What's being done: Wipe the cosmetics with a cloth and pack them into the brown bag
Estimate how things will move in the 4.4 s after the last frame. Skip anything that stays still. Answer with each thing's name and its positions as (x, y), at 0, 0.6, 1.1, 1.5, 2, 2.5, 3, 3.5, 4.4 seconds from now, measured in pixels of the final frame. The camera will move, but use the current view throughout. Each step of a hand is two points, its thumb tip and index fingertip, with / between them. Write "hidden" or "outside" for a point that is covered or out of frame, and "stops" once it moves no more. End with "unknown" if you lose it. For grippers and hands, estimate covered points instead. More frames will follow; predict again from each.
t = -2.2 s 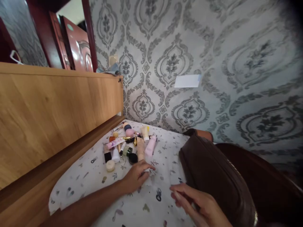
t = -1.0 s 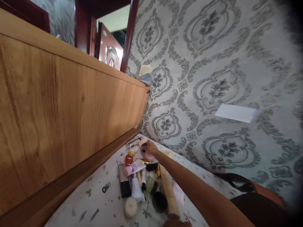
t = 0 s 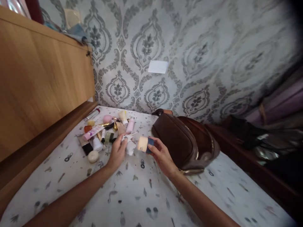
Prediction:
cream jar with blue lid: (145, 145) (147, 154) (150, 157) (154, 149) (151, 157) (149, 152) (152, 153) (148, 159) (153, 153)
white wiping cloth: (130, 146) (135, 158) (150, 150) (148, 153) (138, 150) (141, 147) (142, 152) (138, 156) (146, 150)
left hand: (127, 138)/(130, 134) (138, 145)/(143, 143) (140, 156)/(150, 145) (138, 158)/(155, 154) (136, 151)/(142, 149) (138, 153)/(145, 145) (139, 155)/(148, 145) (137, 153)/(146, 148) (139, 155)/(147, 144)
right hand: (148, 144)/(148, 139) (150, 156)/(151, 146) (155, 151)/(153, 149) (158, 146)/(152, 148) (159, 150)/(151, 149) (153, 153)/(150, 148) (155, 153)/(153, 147) (143, 167)/(145, 151) (149, 160)/(151, 147)

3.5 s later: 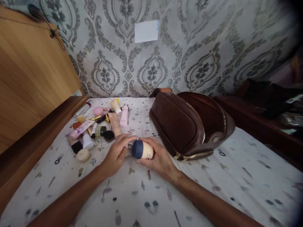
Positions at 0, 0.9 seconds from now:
cream jar with blue lid: (143, 150) (147, 143)
white wiping cloth: (129, 149) (135, 142)
right hand: (137, 159)/(138, 141) (140, 152)/(145, 136)

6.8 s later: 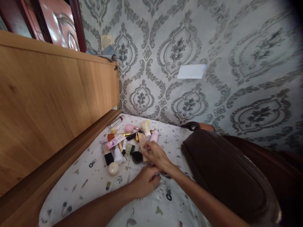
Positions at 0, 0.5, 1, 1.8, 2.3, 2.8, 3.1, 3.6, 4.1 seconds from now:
white wiping cloth: (161, 179) (163, 178) (162, 181) (161, 182) (159, 188) (158, 186) (161, 190) (168, 199) (174, 194)
white bottle with silver cap: (118, 155) (118, 155) (118, 155) (118, 155) (119, 157) (121, 159) (146, 160) (177, 182) (183, 186)
plain pale pink tube: (154, 137) (154, 137) (153, 149) (154, 148) (158, 144) stops
left hand: (158, 178)/(170, 179) (158, 178)/(170, 175) (157, 178)/(169, 175) (157, 178)/(168, 174) (157, 179)/(164, 178) (156, 180)/(169, 178) (158, 173)/(162, 170) (174, 184)/(173, 172) (175, 190)/(181, 177)
right hand: (145, 151)/(144, 148) (150, 143)/(147, 141) (152, 140)/(152, 141) (149, 131)/(150, 128) (112, 151)/(114, 149) (114, 155)/(122, 151) (145, 156)/(148, 157) (185, 184)/(181, 182) (201, 184)/(193, 186)

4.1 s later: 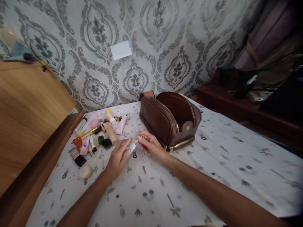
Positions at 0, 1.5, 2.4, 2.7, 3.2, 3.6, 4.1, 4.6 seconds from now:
white wiping cloth: (130, 153) (120, 152) (118, 149) (128, 155) (128, 165) (128, 160) (125, 150) (120, 147)
white bottle with silver cap: (135, 144) (125, 143) (123, 141) (126, 143) (130, 146) (137, 146) (135, 147) (130, 147)
left hand: (129, 149)/(133, 139) (118, 140)/(119, 135) (112, 138)/(116, 136) (126, 142)/(131, 142) (131, 146)/(133, 151) (130, 146)/(133, 150) (127, 146)/(129, 149) (126, 144)/(128, 143)
right hand: (137, 136)/(140, 140) (134, 142)/(139, 146) (131, 145)/(136, 145) (133, 153)/(133, 155) (137, 140)/(136, 133) (139, 136)/(139, 137) (136, 138)/(138, 141) (129, 154)/(133, 148)

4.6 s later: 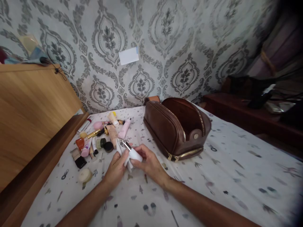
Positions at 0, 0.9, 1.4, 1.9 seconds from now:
white wiping cloth: (121, 151) (126, 161) (122, 147) hidden
white bottle with silver cap: (132, 153) (134, 168) (129, 163) (132, 156)
left hand: (128, 149)/(130, 148) (131, 151)/(134, 160) (126, 148)/(127, 160) unknown
right hand: (130, 160)/(134, 154) (134, 155)/(135, 153) (135, 159)/(133, 149) (136, 161)/(139, 153)

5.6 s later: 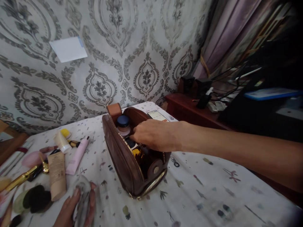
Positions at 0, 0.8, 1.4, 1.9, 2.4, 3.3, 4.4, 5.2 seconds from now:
white wiping cloth: (82, 195) (78, 209) (77, 200) (69, 206) (52, 191) hidden (57, 214) (65, 219)
white bottle with silver cap: (131, 143) (139, 147) stops
gold cosmetic tube: (21, 179) (21, 179) (21, 179) (21, 179) (21, 179) (15, 173) (69, 224) (71, 203)
left hand: (83, 184)/(90, 182) (81, 191)/(93, 192) (65, 189)/(84, 184) (60, 193)/(73, 197) (50, 184)/(57, 179) (16, 177)/(19, 172) (59, 207)/(55, 222) (58, 209)/(73, 208)
right hand: (145, 140)/(138, 144) (135, 132)/(139, 137) outside outside outside outside/(69, 213) outside outside/(76, 213)

